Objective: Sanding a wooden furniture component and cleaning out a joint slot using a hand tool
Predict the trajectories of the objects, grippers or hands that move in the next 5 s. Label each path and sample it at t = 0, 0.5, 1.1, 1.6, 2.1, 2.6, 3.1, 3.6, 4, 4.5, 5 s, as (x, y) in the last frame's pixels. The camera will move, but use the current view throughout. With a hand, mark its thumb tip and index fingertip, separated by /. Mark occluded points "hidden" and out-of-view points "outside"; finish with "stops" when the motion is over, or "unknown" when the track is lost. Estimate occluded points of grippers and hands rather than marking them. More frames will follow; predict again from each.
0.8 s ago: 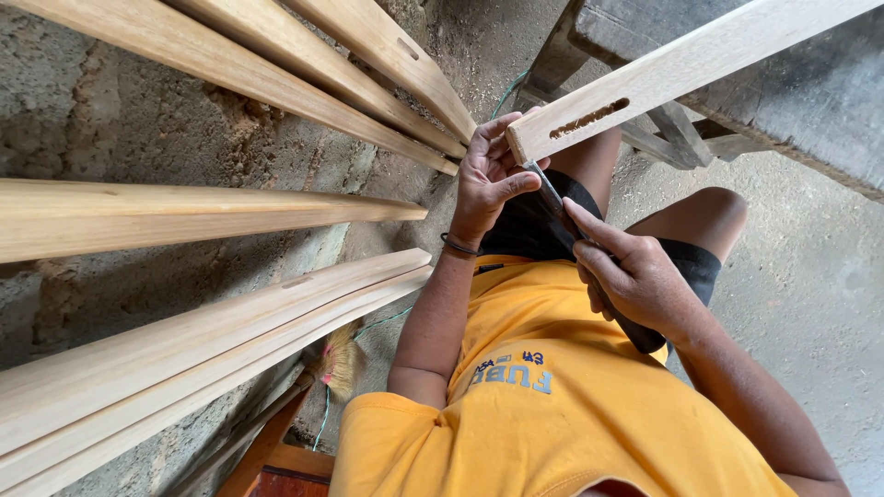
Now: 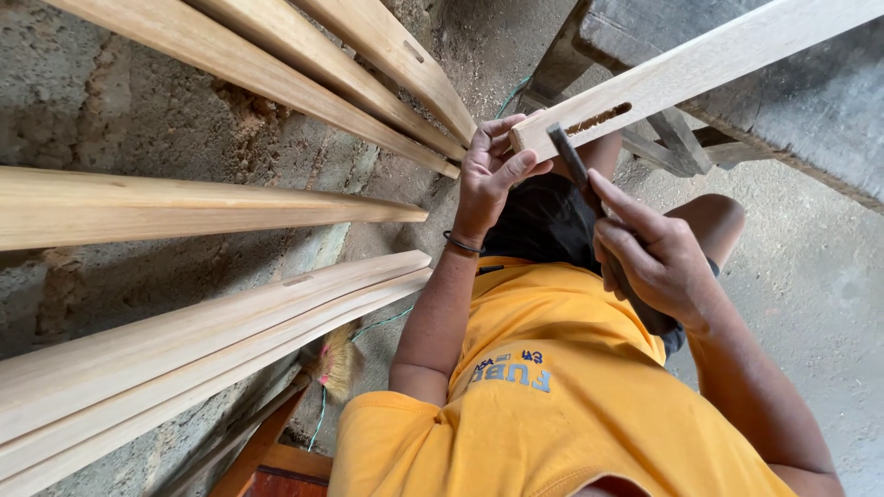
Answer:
dark-handled metal chisel: (605, 221) (575, 251) (567, 239) (569, 251) (561, 239) (562, 241) (560, 240) (553, 217) (568, 244) (567, 240) (561, 232)
left hand: (528, 155)/(519, 123) (538, 185)/(519, 121) (532, 172)/(518, 121) (534, 178)/(518, 122) (526, 167)/(516, 123) (528, 170)/(518, 122) (526, 167)/(516, 123) (505, 143)/(515, 125) (534, 176)/(517, 122) (533, 170)/(518, 123) (527, 159)/(517, 124)
right hand: (601, 230)/(584, 180) (573, 254)/(554, 212) (564, 243)/(546, 199) (564, 254)/(546, 206) (558, 245)/(543, 196) (556, 248)/(540, 196) (554, 247)/(540, 194) (549, 218)/(530, 168) (565, 245)/(548, 204) (563, 242)/(545, 197) (556, 235)/(538, 187)

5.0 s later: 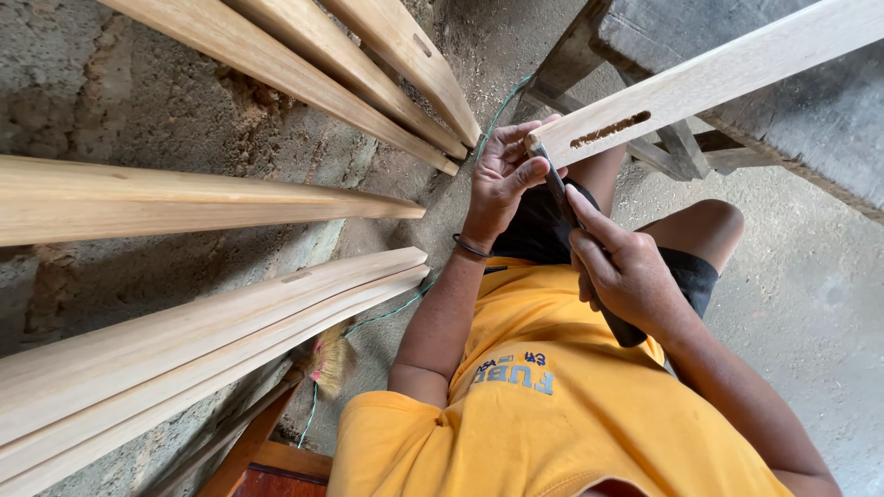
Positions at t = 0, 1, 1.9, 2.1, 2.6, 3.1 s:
dark-handled metal chisel: (581, 237) (588, 239) (586, 243) (583, 235) (588, 209) (593, 258)
left hand: (545, 161)/(536, 125) (550, 168)/(534, 121) (548, 164)/(535, 123) (544, 157)/(534, 123) (516, 130)/(534, 131) (548, 176)/(536, 129)
right hand: (576, 240)/(559, 191) (582, 240)/(564, 196) (583, 240)/(565, 197) (579, 234)/(561, 190) (585, 209)/(568, 155) (588, 253)/(572, 205)

